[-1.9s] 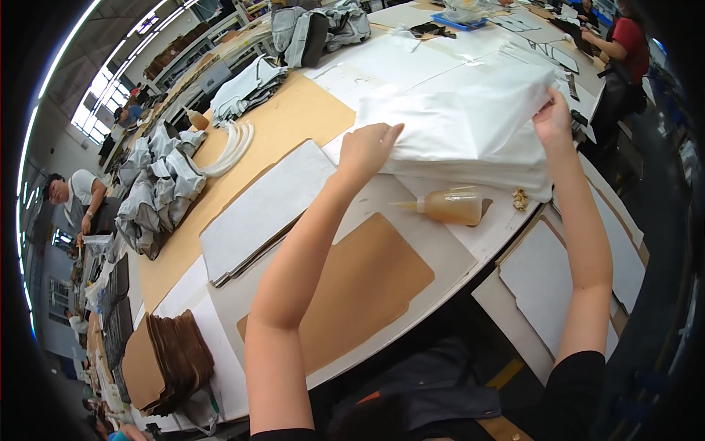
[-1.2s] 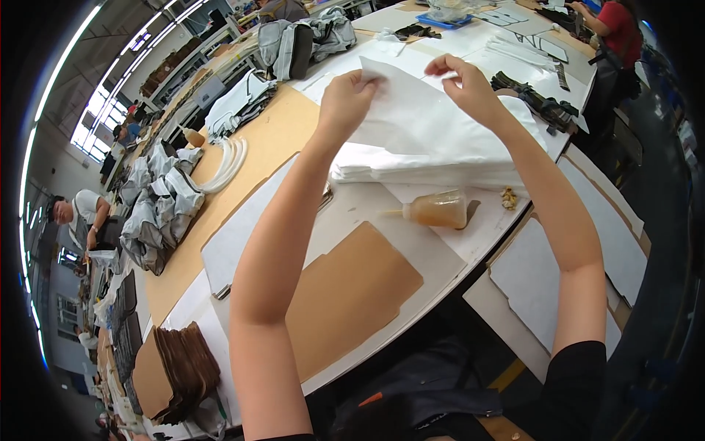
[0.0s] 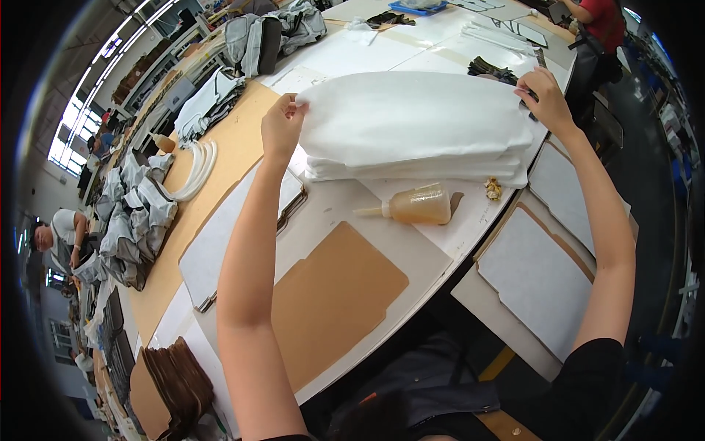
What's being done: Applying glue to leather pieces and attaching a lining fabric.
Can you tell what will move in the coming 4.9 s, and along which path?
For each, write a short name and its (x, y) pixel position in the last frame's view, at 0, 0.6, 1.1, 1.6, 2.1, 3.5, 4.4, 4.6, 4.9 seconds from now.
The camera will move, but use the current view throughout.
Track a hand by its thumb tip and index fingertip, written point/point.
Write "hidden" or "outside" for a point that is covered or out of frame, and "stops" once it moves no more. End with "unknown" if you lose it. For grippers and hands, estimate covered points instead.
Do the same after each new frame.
white lining fabric sheet: (413, 114) (418, 123) (419, 119) (419, 123) (418, 138) (308, 336) (318, 339) stops
left hand: (308, 102)/(304, 100) (304, 142)/(312, 137) (312, 129)/(313, 115) (334, 135)/(324, 129) (325, 141)/(318, 138) (242, 377)/(243, 372) (259, 379)/(258, 381) stops
right hand: (520, 90)/(526, 88) (533, 129)/(533, 126) (529, 108)/(530, 97) (514, 123)/(519, 115) (529, 147)/(538, 140) (389, 256)/(386, 247) (391, 264)/(390, 254) stops

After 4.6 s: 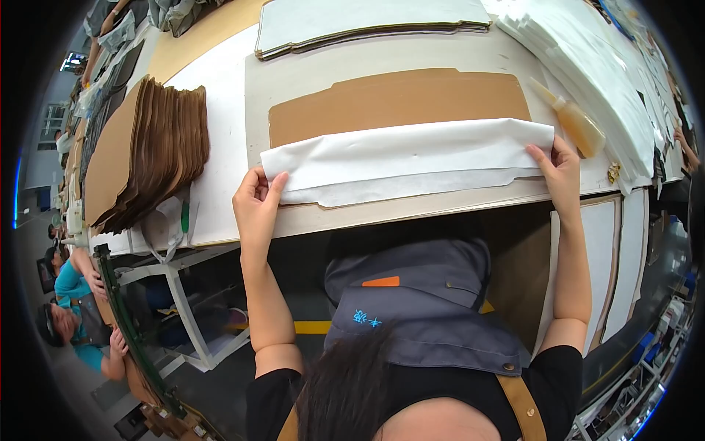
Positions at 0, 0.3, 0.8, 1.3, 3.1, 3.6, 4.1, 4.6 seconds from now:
left hand: (283, 174)/(276, 177) (283, 173)/(277, 177) (283, 175)/(274, 180) (282, 176)/(269, 184) (289, 184)/(273, 181) (268, 195)/(264, 195) (272, 203)/(267, 206) (269, 199)/(264, 199)
right hand: (530, 145)/(530, 138) (528, 145)/(528, 138) (526, 144)/(531, 139) (523, 146)/(543, 153) (533, 148)/(545, 146) (533, 148)/(544, 145) unknown

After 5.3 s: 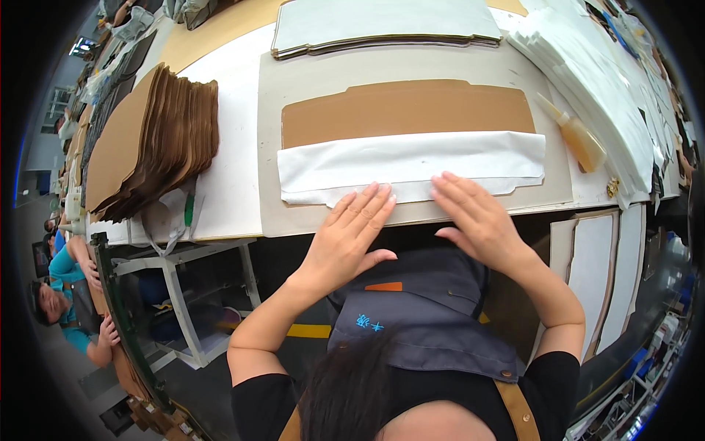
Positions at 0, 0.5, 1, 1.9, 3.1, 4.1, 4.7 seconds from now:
white lining fabric sheet: (414, 166) (416, 167) (417, 163) (411, 153) (413, 145) stops
left hand: (390, 255)/(393, 200) (365, 249)/(354, 203) (350, 195)/(355, 164) (315, 116)/(307, 111) (400, 162)/(411, 116) (329, 174)/(309, 122) (306, 171)/(286, 124)
right hand: (445, 232)/(436, 191) (479, 232)/(489, 197) (501, 167)/(500, 160) (483, 100)/(488, 99) (436, 154)/(429, 115) (517, 141)/(528, 100) (511, 179)/(536, 128)

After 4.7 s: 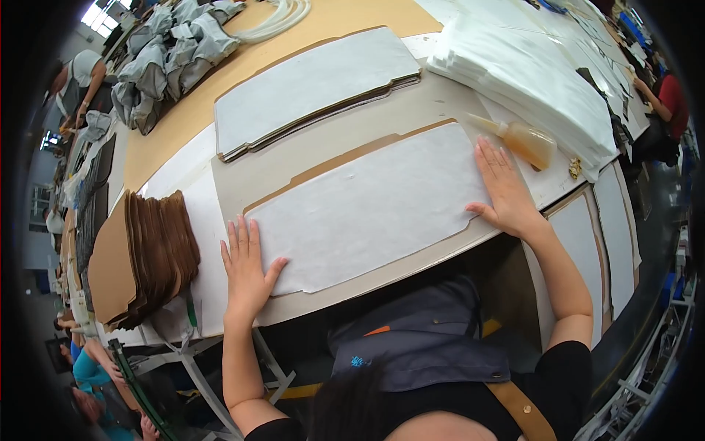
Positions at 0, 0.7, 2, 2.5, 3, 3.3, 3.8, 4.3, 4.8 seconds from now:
left hand: (280, 258)/(250, 222) (299, 251)/(272, 212) (311, 249)/(292, 204) (278, 244)/(270, 219) (254, 296)/(254, 294) (265, 298)/(263, 296) (271, 292)/(270, 290) (275, 302)/(271, 298) (277, 301)/(274, 296)

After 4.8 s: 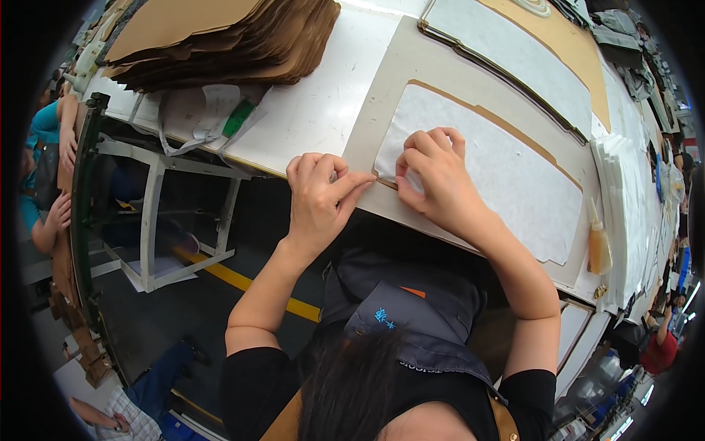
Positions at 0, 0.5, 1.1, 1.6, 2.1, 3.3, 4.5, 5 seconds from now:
white lining fabric sheet: (493, 176) (493, 176) (493, 176) (493, 176) (493, 176) (493, 176) (480, 171) (481, 165)
brown leather panel: (496, 171) (496, 171) (496, 171) (496, 171) (496, 171) (496, 171) (483, 165) (484, 160)
left hand: (363, 184)/(369, 178) (363, 185)/(369, 178) (388, 199)/(387, 164) (409, 239)/(416, 168) (365, 207)/(349, 146) (404, 155)/(391, 96) (407, 63)/(405, 56) (362, 109)/(359, 107)
right hand: (405, 176)/(409, 172) (427, 163)/(424, 165) (433, 207)/(405, 185) (439, 221)/(441, 177) (401, 294)/(406, 230) (545, 232)/(584, 225) (554, 191)/(561, 183) (561, 218)/(557, 212)

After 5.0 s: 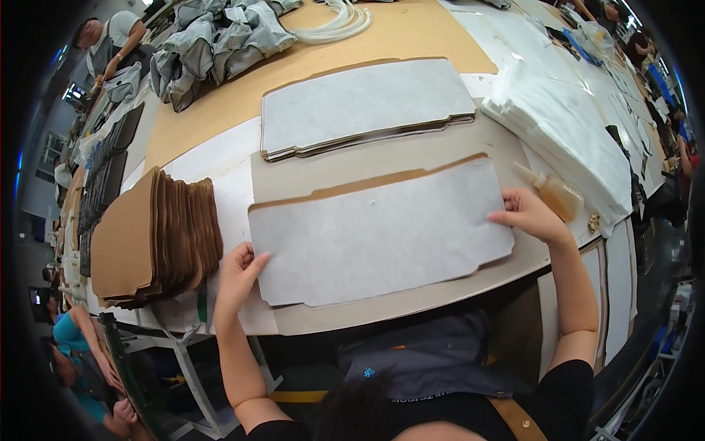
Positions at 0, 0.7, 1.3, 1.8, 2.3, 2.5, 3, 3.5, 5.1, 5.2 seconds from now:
white lining fabric sheet: (380, 235) (365, 104) stops
brown leather panel: (379, 229) (365, 101) stops
brown leather panel: (121, 238) (121, 238) (121, 238) (121, 238) (121, 238) (121, 238) (121, 238) (120, 236) (347, 241) (400, 244)
left hand: (268, 257)/(268, 254) (260, 117)/(244, 110) (191, 86)/(186, 90) (185, 102)/(175, 105) (223, 91)/(215, 88) (229, 156)/(201, 118) (143, 232)/(138, 229) (148, 233)/(143, 231) (357, 302)/(359, 275) (327, 273)/(325, 248)
right hand: (489, 214)/(485, 209) (458, 95)/(474, 65) (425, 162)/(426, 154) (461, 150)/(456, 144) (543, 158)/(543, 145) (543, 166)/(542, 152) (554, 167)/(553, 155) (555, 169)/(555, 157) (466, 215)/(450, 208) (503, 213)/(496, 203)

